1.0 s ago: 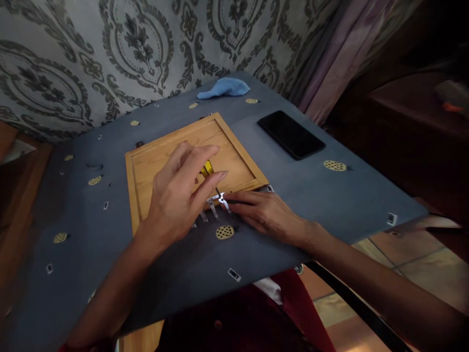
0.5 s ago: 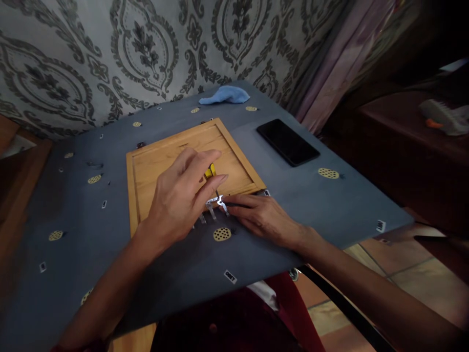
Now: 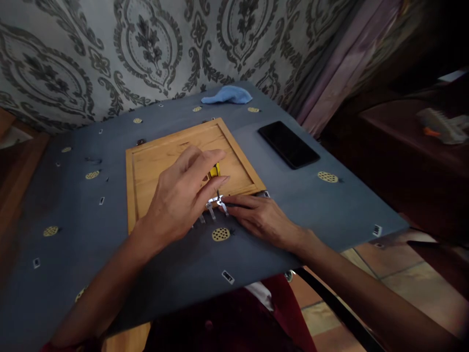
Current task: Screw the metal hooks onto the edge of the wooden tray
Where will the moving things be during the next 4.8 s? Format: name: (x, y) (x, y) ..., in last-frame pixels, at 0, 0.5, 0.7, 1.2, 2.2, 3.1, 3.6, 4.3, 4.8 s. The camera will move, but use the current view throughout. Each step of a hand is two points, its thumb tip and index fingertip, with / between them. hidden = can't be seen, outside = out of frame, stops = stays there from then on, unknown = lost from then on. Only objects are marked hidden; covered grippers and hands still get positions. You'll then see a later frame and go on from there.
yellow and black screwdriver: (215, 173) (215, 173) (214, 172) (214, 172) (211, 176) (210, 180) (209, 176) (214, 180) (215, 182)
left hand: (221, 175)/(226, 158) (220, 175)/(226, 157) (216, 174)/(227, 155) (215, 175)/(227, 157) (216, 177)/(226, 162) (217, 179)/(222, 167) (215, 178)/(217, 162) (217, 182)/(224, 170) (220, 184)/(225, 167)

